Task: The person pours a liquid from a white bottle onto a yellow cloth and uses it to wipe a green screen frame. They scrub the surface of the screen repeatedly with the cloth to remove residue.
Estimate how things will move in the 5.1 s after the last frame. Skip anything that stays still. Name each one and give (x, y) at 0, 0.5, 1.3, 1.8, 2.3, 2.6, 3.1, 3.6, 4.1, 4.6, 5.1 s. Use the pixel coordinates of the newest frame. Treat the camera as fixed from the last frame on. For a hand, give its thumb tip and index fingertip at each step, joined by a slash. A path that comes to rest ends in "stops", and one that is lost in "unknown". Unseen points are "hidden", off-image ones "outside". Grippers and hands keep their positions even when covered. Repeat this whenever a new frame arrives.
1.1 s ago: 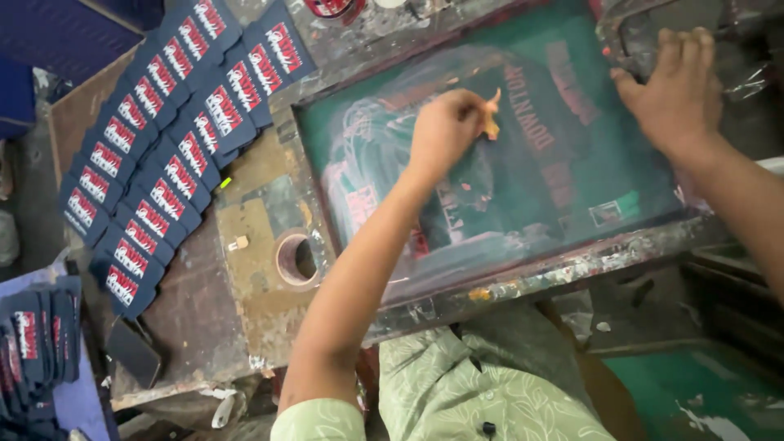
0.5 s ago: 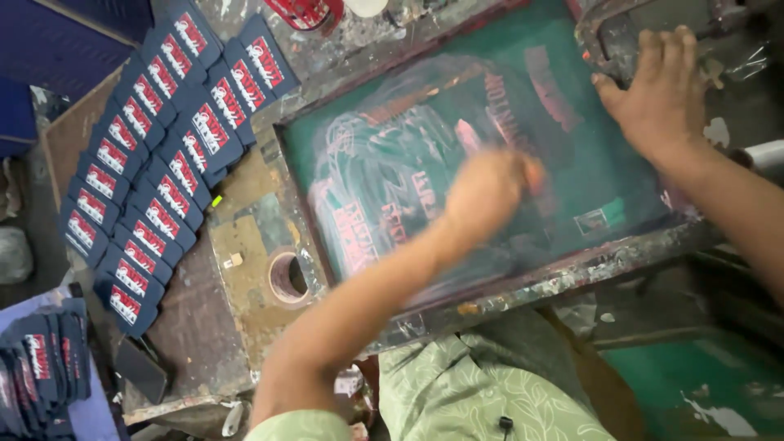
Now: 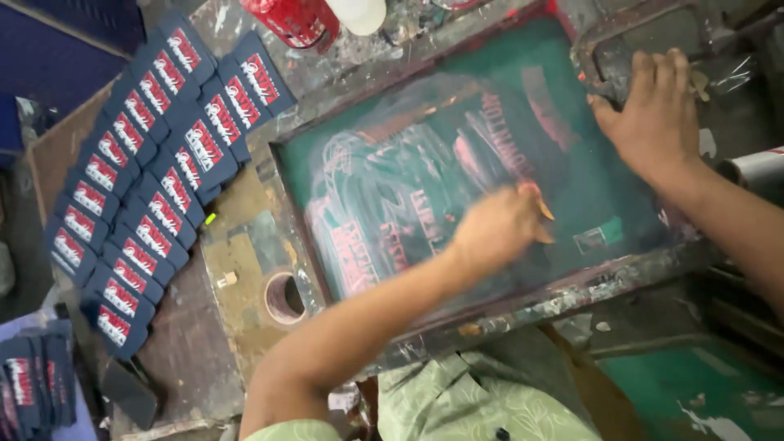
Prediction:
small stained yellow cloth: (537, 208) (510, 131) (545, 130) (489, 108) (481, 83) (507, 144) (500, 98) (479, 78) (485, 116) (515, 149) (524, 164)
left hand: (515, 201)/(520, 175) (506, 155)/(511, 137) (547, 172)/(531, 116) (506, 161)/(503, 123) (503, 136)/(490, 93) (526, 197)/(507, 134) (520, 160)/(511, 120) (500, 133)/(494, 98) (485, 152)/(491, 128) (505, 184)/(522, 165) (511, 200)/(532, 183)

